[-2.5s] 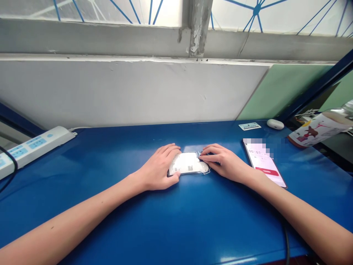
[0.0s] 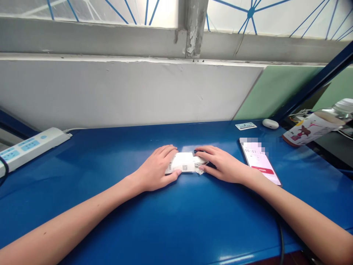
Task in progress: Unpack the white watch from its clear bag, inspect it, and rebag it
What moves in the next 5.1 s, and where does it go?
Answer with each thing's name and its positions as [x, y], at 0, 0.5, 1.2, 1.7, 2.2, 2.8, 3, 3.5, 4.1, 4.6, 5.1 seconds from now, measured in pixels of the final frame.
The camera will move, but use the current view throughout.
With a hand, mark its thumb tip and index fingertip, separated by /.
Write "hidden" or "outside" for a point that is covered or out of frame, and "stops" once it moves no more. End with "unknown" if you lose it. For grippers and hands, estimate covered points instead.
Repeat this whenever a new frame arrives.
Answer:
white wristwatch: [201, 160] [200, 160] [213, 147] [211, 144] [185, 136] [180, 138] [181, 137] [182, 137] stops
left hand: [179, 170]/[181, 154] [181, 173]/[180, 154] [180, 174]/[180, 151] [190, 174]/[194, 153] [188, 161]/[189, 163] [192, 154]/[197, 167] [190, 153]/[197, 164] [191, 154]/[197, 166] [188, 158]/[182, 167] [185, 150]/[190, 155] [194, 160]/[202, 166]
right hand: [201, 168]/[194, 157] [201, 168]/[194, 158] [216, 148]/[212, 146] [212, 136]/[207, 145] [184, 112]/[178, 127] [175, 127]/[158, 132] [176, 126]/[160, 131] [176, 127]/[163, 134] [185, 118]/[166, 129] [179, 118]/[176, 127] [174, 133]/[163, 131]

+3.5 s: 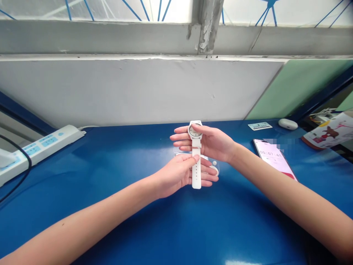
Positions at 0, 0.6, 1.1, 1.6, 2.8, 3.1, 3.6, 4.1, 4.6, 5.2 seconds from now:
white wristwatch: [196, 135] [197, 132] [197, 135] [199, 134] [196, 125] [189, 134] [193, 144] [194, 146] [192, 143] [195, 145]
left hand: [206, 153]/[212, 166] [204, 157]/[197, 167] [200, 149]/[205, 154] [210, 159]/[218, 166] [176, 132]/[205, 139] [195, 149]/[202, 142] [205, 156]/[212, 160] [202, 152]/[217, 164] [196, 148]/[207, 157] [205, 159]/[211, 162]
right hand: [190, 125]/[176, 132] [199, 115]/[180, 127] [195, 115]/[190, 125] [188, 131]/[177, 129] [195, 116]/[193, 120] [186, 133]/[189, 129] [188, 136]/[177, 137] [190, 138]/[185, 144] [189, 135]/[183, 140] [191, 134]/[187, 141]

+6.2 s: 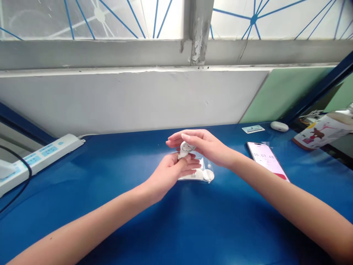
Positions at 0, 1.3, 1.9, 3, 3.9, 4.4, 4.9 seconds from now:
white wristwatch: [186, 149] [213, 157] [205, 161] hidden hidden hidden hidden
left hand: [196, 154]/[200, 159] [195, 176]/[195, 159] stops
right hand: [182, 136]/[171, 141] [227, 158]/[216, 156] [220, 168]/[203, 163] [208, 194]/[198, 168] [209, 184]/[199, 162] [208, 185]/[197, 164] [207, 189]/[199, 162]

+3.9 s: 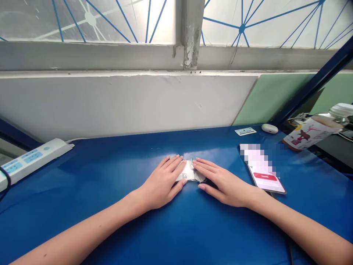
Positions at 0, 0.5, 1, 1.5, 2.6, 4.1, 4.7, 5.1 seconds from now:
clear plastic bag with white label and round tag: [187, 170] [187, 171] [187, 171] [188, 171] [187, 172] [187, 171] [192, 175] [195, 162]
left hand: [185, 180]/[188, 164] [186, 181]/[188, 164] [186, 181]/[188, 164] [186, 181]/[188, 164] [184, 182]/[190, 163] [186, 181]/[189, 163] [187, 185]/[194, 167] [185, 182]/[188, 158]
right hand: [202, 188]/[192, 165] [200, 189]/[190, 167] [199, 193]/[192, 166] [198, 195]/[191, 166] [190, 193]/[186, 179] [201, 176]/[192, 170] [203, 169]/[196, 167] [209, 160]/[207, 161]

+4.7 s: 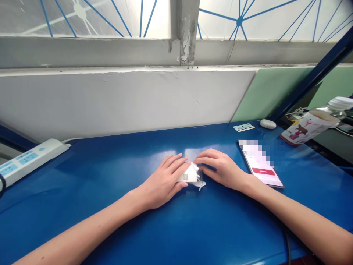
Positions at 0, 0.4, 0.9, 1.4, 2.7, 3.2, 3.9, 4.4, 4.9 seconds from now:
white wristwatch: hidden hidden [199, 161] [195, 166] [190, 167] [190, 166] [191, 165] [190, 165] [189, 162]
clear plastic bag with white label and round tag: [190, 172] [193, 159] [198, 164] [197, 171] [192, 172] [192, 171] [192, 170] [191, 170] [187, 166]
left hand: [186, 182]/[192, 164] [184, 179]/[186, 156] [185, 185]/[181, 148] [187, 191]/[186, 152] [181, 176]/[182, 159] [188, 190]/[184, 157] [189, 190]/[184, 157] [187, 188]/[184, 156] [177, 171]/[179, 155]
right hand: [202, 166]/[194, 164] [207, 157]/[205, 158] [206, 148]/[204, 152] [201, 155]/[197, 154] [199, 192]/[191, 155] [200, 189]/[193, 153] unknown

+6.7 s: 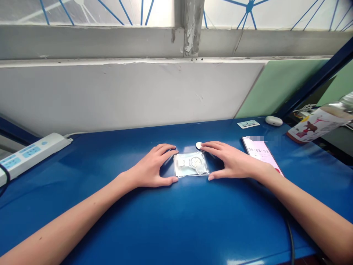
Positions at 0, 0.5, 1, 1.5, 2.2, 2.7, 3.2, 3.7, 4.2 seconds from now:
right hand: [211, 180]/[199, 148] [211, 179]/[198, 150] [208, 159]/[201, 157] [205, 158]/[199, 151] [206, 180]/[197, 151] [206, 180]/[198, 151] [206, 180]/[198, 151] [207, 174]/[198, 150] [211, 163]/[203, 163]

